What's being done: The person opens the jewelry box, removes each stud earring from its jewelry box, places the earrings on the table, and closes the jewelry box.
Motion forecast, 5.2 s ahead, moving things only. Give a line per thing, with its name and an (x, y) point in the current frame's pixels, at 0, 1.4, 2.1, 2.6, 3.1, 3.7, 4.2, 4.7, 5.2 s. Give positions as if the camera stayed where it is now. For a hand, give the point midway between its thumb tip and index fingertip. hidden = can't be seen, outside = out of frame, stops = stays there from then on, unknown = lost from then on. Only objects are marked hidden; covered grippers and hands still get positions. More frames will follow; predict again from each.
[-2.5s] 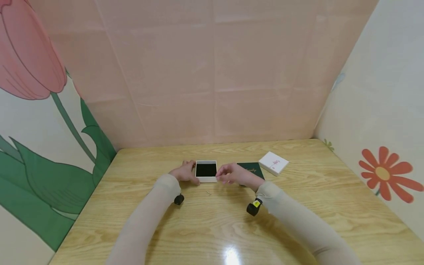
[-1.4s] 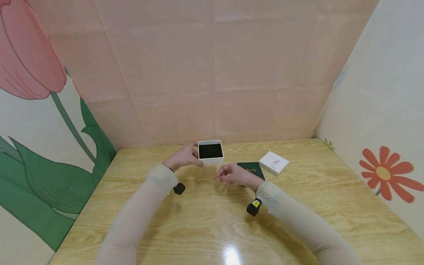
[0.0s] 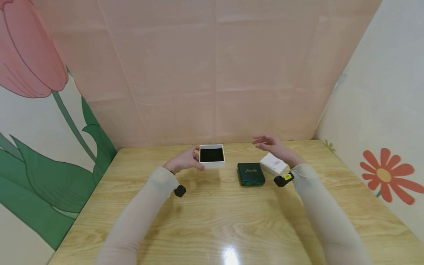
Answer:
white jewelry box base with black lining: (212, 157) (214, 158) (215, 159) (215, 163) (215, 167) stops
white box lid with pink flower print: (273, 164) (271, 161) (240, 135) (219, 146) (216, 153) (216, 156) stops
right hand: (262, 142) (279, 160) (248, 136) (224, 148) (220, 155) (220, 158) stops

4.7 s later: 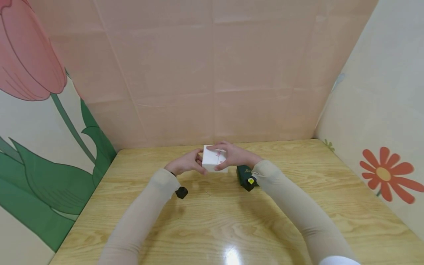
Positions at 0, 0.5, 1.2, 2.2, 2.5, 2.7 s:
white jewelry box base with black lining: (215, 169) (212, 169) (208, 178) stops
white box lid with pink flower print: (215, 157) (213, 157) (208, 169) stops
left hand: (214, 161) (215, 158) (211, 169) stops
right hand: (219, 159) (216, 160) (212, 170) stops

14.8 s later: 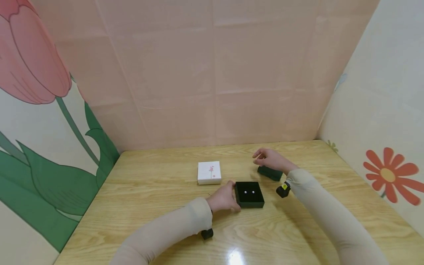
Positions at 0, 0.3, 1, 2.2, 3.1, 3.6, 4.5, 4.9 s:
pearl stud earring: (253, 192) (253, 191) (253, 192) (253, 192) (253, 192) (254, 192) (253, 190) (256, 183)
right hand: (261, 160) (262, 161) (259, 170) (261, 192) (261, 193) (261, 192) (261, 191) (263, 184)

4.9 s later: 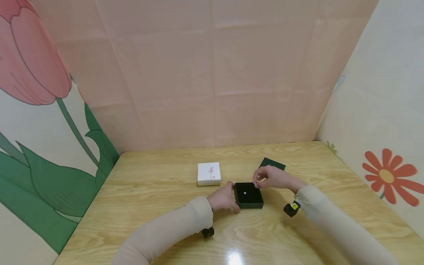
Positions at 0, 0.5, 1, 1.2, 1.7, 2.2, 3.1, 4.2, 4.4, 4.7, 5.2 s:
pearl stud earring: (256, 184) (264, 182) (263, 190) (264, 191) (264, 192) (264, 191) (265, 192) hidden hidden hidden hidden
right hand: (263, 185) (272, 183) (272, 190) (272, 190) (272, 192) (272, 193) (266, 178) (250, 186) (249, 189) (250, 192) (251, 193)

